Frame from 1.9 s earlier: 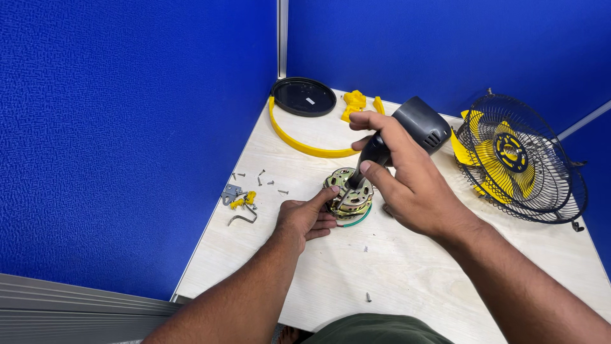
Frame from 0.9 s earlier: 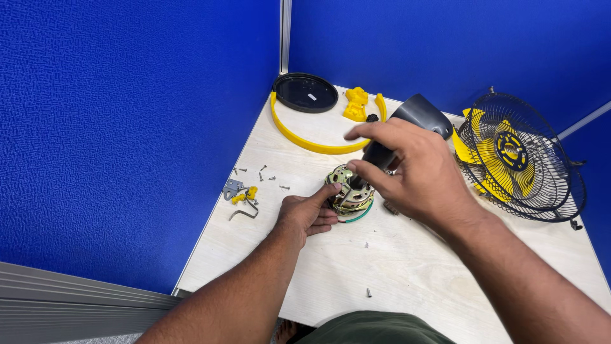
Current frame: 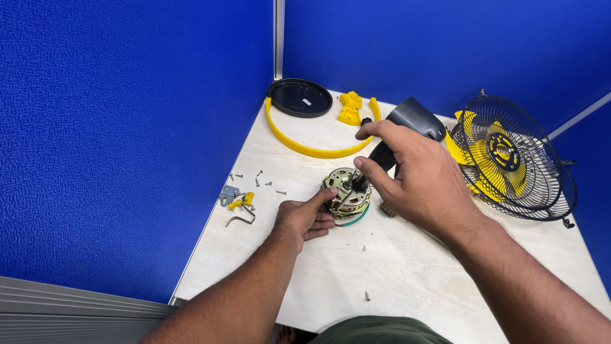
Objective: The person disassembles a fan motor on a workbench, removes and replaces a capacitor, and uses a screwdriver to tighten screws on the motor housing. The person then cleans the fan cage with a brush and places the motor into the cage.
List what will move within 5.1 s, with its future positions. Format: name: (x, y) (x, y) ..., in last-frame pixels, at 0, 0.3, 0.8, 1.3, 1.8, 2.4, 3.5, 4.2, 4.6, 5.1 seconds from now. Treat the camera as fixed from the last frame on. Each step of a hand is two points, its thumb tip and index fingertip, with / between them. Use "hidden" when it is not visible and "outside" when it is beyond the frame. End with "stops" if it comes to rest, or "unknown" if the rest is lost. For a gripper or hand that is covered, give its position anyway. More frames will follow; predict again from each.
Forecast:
black-handled screwdriver: (374, 162) (369, 160) (371, 166) (370, 168) (365, 171) (366, 172) (369, 163) (364, 162) (375, 160) (426, 167)
left hand: (336, 192)/(325, 213) (337, 191)/(326, 211) (336, 193)/(325, 212) (337, 194)/(325, 213) (336, 194)/(326, 214) (336, 191)/(326, 212) (340, 180)/(333, 208) (338, 178)/(336, 203) (336, 176)/(336, 200) (328, 172)/(321, 194)
right hand: (365, 170)/(368, 141) (361, 163)/(356, 140) (361, 155)/(370, 141) (368, 157)/(368, 128) (354, 176)/(355, 145) (367, 185)/(370, 143) (361, 178)/(376, 135) (359, 174)/(363, 139) (368, 172)/(379, 135) (431, 159)/(465, 131)

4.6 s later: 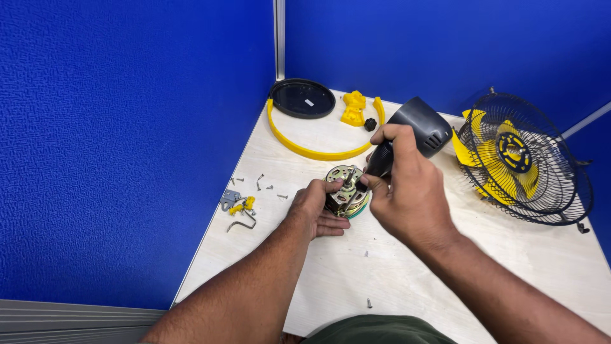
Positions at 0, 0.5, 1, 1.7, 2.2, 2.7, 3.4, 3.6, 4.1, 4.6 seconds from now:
black-handled screwdriver: (376, 165) (428, 172) (463, 223) (426, 205) stops
wooden brush: (394, 216) (394, 216) (394, 216) (424, 234) (431, 239) (433, 240) (443, 236) stops
small yellow plastic knob: (249, 203) (249, 203) (249, 203) (249, 203) (255, 206) (286, 213) stops
bent metal link: (243, 224) (243, 224) (243, 224) (243, 224) (235, 225) (227, 225) (240, 220) stops
left hand: (339, 180)/(339, 204) (331, 176)/(324, 198) (300, 214)/(300, 211) (272, 229)/(254, 217) (263, 226)/(244, 210) (275, 227)/(266, 216) (329, 223)/(326, 221) (333, 224)/(329, 222) (331, 221)/(329, 219) (328, 222)/(328, 220)
right hand: (369, 177)/(380, 139) (433, 163)/(468, 133) (496, 236)/(492, 237) (464, 229)/(478, 216) (457, 243)/(470, 225) (454, 245)/(469, 223) (391, 240)/(383, 217) (392, 234)/(383, 215) (395, 236)/(385, 223) (354, 230)/(364, 233)

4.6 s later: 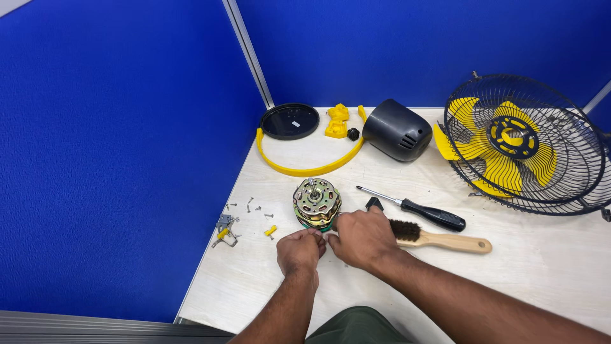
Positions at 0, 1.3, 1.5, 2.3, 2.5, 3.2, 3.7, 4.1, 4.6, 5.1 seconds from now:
black-handled screwdriver: (411, 205) (411, 205) (411, 205) (411, 205) (411, 205) (411, 205) (411, 205) (427, 201) (401, 187) (355, 212)
left hand: (317, 235)/(318, 232) (313, 227)/(312, 225) (313, 230)/(313, 226) (305, 224)/(310, 223) (303, 220)/(308, 222) (308, 222)/(313, 224) (309, 223)/(313, 226) (308, 223)/(307, 227) (308, 223)/(310, 226) (309, 222)/(314, 226)
right hand: (332, 241)/(345, 242) (335, 236)/(338, 231) (336, 239)/(338, 234) (338, 244)/(336, 237) (339, 244)/(337, 237) (342, 245)/(340, 238) (345, 236)/(338, 228) (427, 217)/(421, 195) (399, 196)/(383, 171) (378, 222)/(354, 188)

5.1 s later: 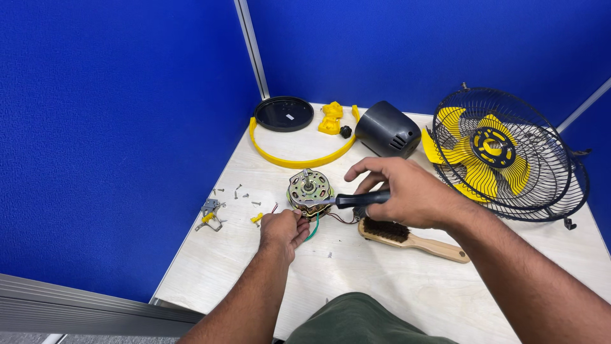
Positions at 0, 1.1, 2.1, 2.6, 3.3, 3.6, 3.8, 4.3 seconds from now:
black-handled screwdriver: (347, 201) (352, 185) (321, 183) (297, 177) (292, 165) (292, 173) (290, 162) (290, 168)
metal fan motor with wires: (310, 193) (310, 194) (308, 196) (309, 199) (299, 201) stops
right hand: (368, 213)/(347, 179) (355, 191)/(361, 169) (317, 194)/(316, 162) (283, 179)/(279, 165) (285, 174)/(287, 156) (275, 180)/(271, 166) (284, 171)/(269, 145) (284, 179)/(271, 149)

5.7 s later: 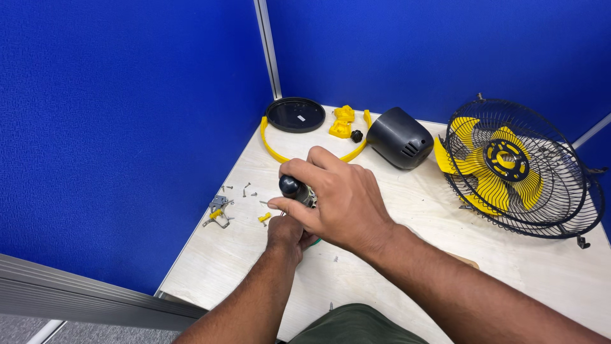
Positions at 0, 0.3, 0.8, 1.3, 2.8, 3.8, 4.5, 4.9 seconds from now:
black-handled screwdriver: (295, 189) (303, 181) (324, 170) (312, 184) (319, 168) (314, 180) (314, 177) (329, 174)
right hand: (273, 208)/(288, 177) (284, 195)/(277, 164) (304, 175)/(322, 154) (302, 177)/(288, 159) (310, 174)/(305, 143) (298, 193)/(307, 165) (297, 186)/(296, 169) (314, 153)/(333, 157)

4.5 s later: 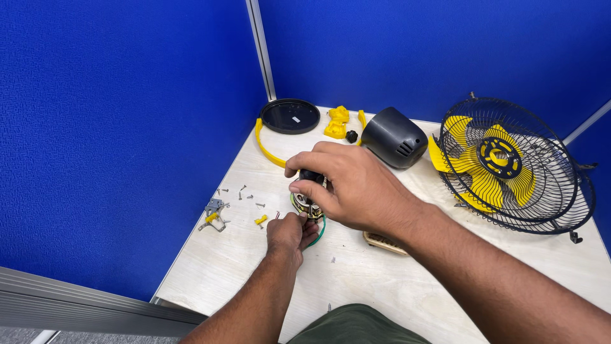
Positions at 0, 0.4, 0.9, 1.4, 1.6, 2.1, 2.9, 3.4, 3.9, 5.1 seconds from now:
black-handled screwdriver: (310, 179) (325, 176) (322, 177) (332, 177) (332, 177) (322, 174) (320, 178) (323, 179) (327, 175) (334, 175)
left hand: (302, 216)/(308, 218) (302, 216)/(308, 220) (302, 215)/(309, 219) (311, 230)/(313, 223) (307, 221)/(313, 222) (301, 214)/(317, 221) stops
right hand: (293, 189)/(292, 171) (309, 155)/(328, 158) (305, 179)/(306, 165) (336, 182)/(353, 160) (342, 183)/(348, 158) (330, 180)/(316, 157) (306, 191)/(315, 163) (333, 186)/(310, 167) (326, 184)/(320, 161) (313, 171)/(348, 169)

